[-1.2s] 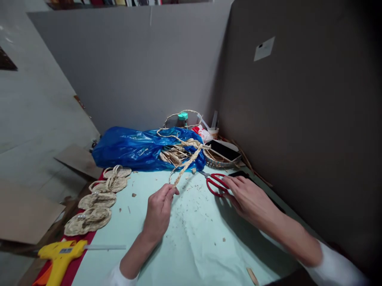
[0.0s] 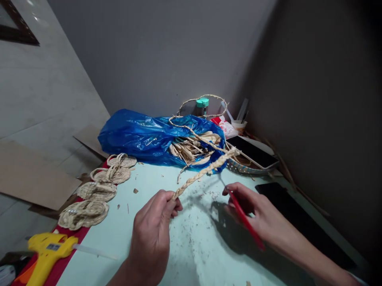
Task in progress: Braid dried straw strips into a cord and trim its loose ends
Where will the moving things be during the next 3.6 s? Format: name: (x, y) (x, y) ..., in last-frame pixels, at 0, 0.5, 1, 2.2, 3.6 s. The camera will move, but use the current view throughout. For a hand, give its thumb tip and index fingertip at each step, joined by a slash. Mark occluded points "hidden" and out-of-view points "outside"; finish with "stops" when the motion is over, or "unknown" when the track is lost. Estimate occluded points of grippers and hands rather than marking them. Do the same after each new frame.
red-handled scissors: (236, 207) (238, 201) (225, 212) (274, 181) (269, 184)
braided straw cord: (206, 171) (196, 167) (205, 174) (236, 203) (226, 197)
left hand: (172, 199)/(180, 211) (179, 196)/(174, 214) (190, 206)/(183, 225) (211, 227)/(207, 250) (195, 209)/(199, 210)
right hand: (226, 206)/(225, 201) (230, 211)/(230, 197) (224, 221)/(223, 203) (262, 182)/(263, 172) (253, 183)/(255, 175)

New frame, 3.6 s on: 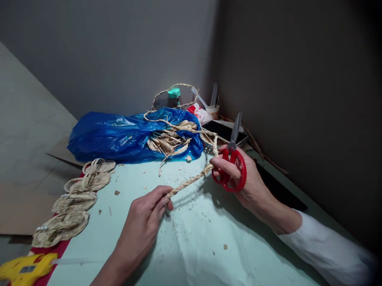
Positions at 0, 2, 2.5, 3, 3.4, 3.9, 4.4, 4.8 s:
red-handled scissors: (232, 157) hidden hidden hidden (217, 158) (204, 166) (196, 175) (198, 175)
braided straw cord: (196, 177) hidden hidden hidden (189, 180) (161, 154) (168, 162) (171, 161)
left hand: (168, 195)/(175, 195) outside outside outside (184, 203)/(185, 187) (156, 172)/(159, 166) (165, 182)/(167, 176) (170, 186)/(171, 177)

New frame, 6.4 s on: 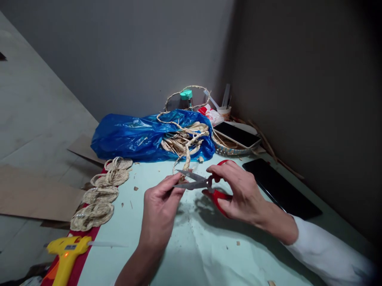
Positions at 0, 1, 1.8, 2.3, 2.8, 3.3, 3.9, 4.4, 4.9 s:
red-handled scissors: (210, 184) (214, 178) (215, 180) (217, 176) (216, 179) (215, 177) (233, 169) (239, 166) (254, 152)
braided straw cord: (186, 168) (192, 168) (195, 168) (193, 175) (192, 167) (191, 174) (214, 181) (210, 178) (211, 168)
left hand: (185, 183)/(192, 176) (193, 186)/(200, 186) (193, 185)/(200, 186) (194, 185)/(198, 180) (194, 185)/(197, 179) (195, 184)/(195, 175) (207, 196)/(212, 192) (199, 191)/(197, 190) (186, 183)/(187, 183)
right hand: (214, 188)/(207, 175) (220, 176)/(212, 169) (219, 177)/(211, 168) (222, 176)/(214, 166) (218, 175)/(211, 165) (218, 174)/(212, 170) (215, 171)/(216, 164) (217, 166)/(220, 163) (237, 149)/(232, 148)

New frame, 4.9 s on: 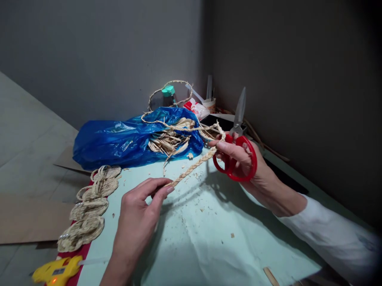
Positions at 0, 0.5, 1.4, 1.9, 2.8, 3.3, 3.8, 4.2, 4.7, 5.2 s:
red-handled scissors: (236, 143) (238, 140) (200, 172) (204, 176) (204, 176) (204, 176) (204, 176) (204, 176) (201, 174) (200, 170)
braided straw cord: (196, 165) (194, 169) (146, 153) (184, 154) (189, 171) (195, 168) (193, 177) (190, 180) (169, 171) (155, 172)
left hand: (172, 185)/(174, 185) (158, 179)/(165, 182) (158, 170)/(156, 168) (185, 181)/(182, 177) (176, 184)/(181, 183) (176, 183)/(178, 184) (188, 192)/(190, 184) (184, 192)/(186, 183) (163, 179)/(170, 178) (152, 183)/(161, 170)
right hand: (219, 142)/(215, 141) (222, 138)/(222, 134) (208, 175)/(205, 174) (193, 180)/(186, 182) (191, 180)/(185, 174) (209, 155)/(204, 155) (198, 166)/(196, 169) (202, 161)/(205, 165) (209, 179)/(210, 178) (209, 175)/(208, 170)

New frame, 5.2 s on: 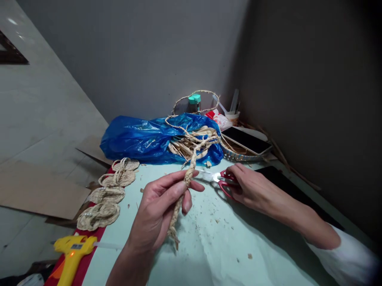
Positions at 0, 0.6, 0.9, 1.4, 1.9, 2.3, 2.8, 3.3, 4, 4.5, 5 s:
red-handled scissors: (220, 180) (228, 186) (228, 187) (230, 185) (240, 176) (236, 181) (225, 191) (228, 187) (225, 189) stops
braided straw cord: (190, 172) (193, 171) (203, 173) (202, 177) (196, 171) (196, 174) (202, 175) (203, 183) (188, 177) (193, 184) (193, 189)
left hand: (186, 182)/(196, 172) (191, 187)/(197, 171) (203, 193)/(212, 204) (202, 192)/(210, 186) (194, 182)/(202, 183) (192, 184)/(195, 174) (195, 188)/(203, 183) (201, 189)/(208, 192) (194, 184)/(186, 174) (199, 191)/(193, 183) (202, 192)/(197, 186)
right hand: (229, 187)/(228, 181) (227, 196)/(218, 168) (229, 190)/(221, 170) (236, 184)/(222, 174) (232, 175)/(231, 166) (232, 185)/(228, 175) (232, 195)/(223, 180) (234, 187)/(226, 183) (234, 193)/(223, 180) (234, 192)/(221, 176) (232, 189)/(223, 184)

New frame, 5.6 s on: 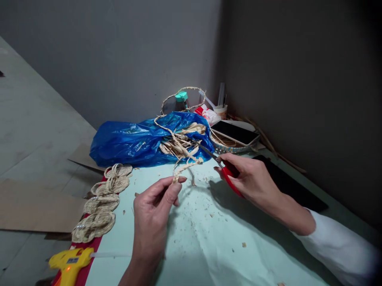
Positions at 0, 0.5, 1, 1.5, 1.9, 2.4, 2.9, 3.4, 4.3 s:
red-handled scissors: (224, 169) (217, 174) (211, 178) stops
braided straw cord: (177, 176) (170, 172) (189, 170) (210, 120) (199, 122) (193, 120) (196, 118) (208, 122) (196, 127)
left hand: (178, 181)/(181, 178) (170, 179)/(179, 177) (182, 186)/(194, 186) (187, 158)/(192, 160) (170, 153)/(175, 130) (153, 149)/(165, 146) (152, 139)/(165, 157) (183, 153)/(188, 173) (177, 155)/(189, 154)
right hand: (227, 168)/(221, 167) (224, 176)/(221, 176) (199, 139)/(195, 148) (268, 46)/(269, 36) (252, 57)/(254, 55) (248, 52)/(259, 61) (231, 68)/(245, 75) (245, 59)/(263, 67) (220, 83)/(225, 94)

